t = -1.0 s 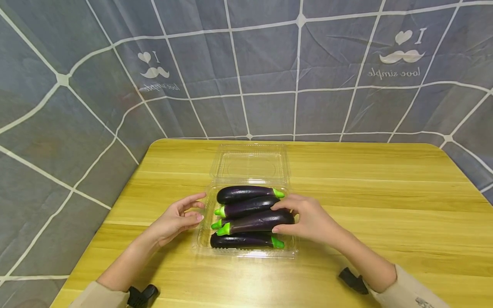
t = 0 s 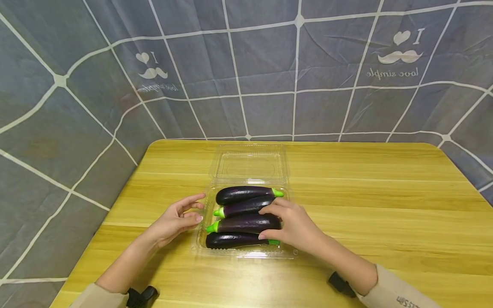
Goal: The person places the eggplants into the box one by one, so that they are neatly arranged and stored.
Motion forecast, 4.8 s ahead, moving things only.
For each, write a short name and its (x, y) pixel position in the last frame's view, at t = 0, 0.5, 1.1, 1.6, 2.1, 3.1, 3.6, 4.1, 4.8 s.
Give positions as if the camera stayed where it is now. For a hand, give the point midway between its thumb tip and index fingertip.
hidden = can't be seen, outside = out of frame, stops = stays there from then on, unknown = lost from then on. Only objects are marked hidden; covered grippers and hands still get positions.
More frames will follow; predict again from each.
right hand: (257, 227) (257, 228) (285, 193) (289, 185) stops

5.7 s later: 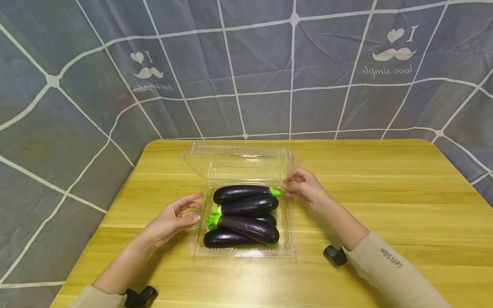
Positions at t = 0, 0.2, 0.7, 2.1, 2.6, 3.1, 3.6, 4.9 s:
clear plastic box with hinged lid: (244, 201) (244, 205) (244, 213) (244, 216) (244, 217) (244, 217) (244, 217) (252, 236)
left hand: (198, 207) (198, 207) (194, 201) (194, 200) (195, 199) (197, 201) (197, 203) (200, 240)
right hand: (284, 185) (284, 184) (288, 188) (289, 189) (290, 194) (290, 208) (290, 217) (299, 236)

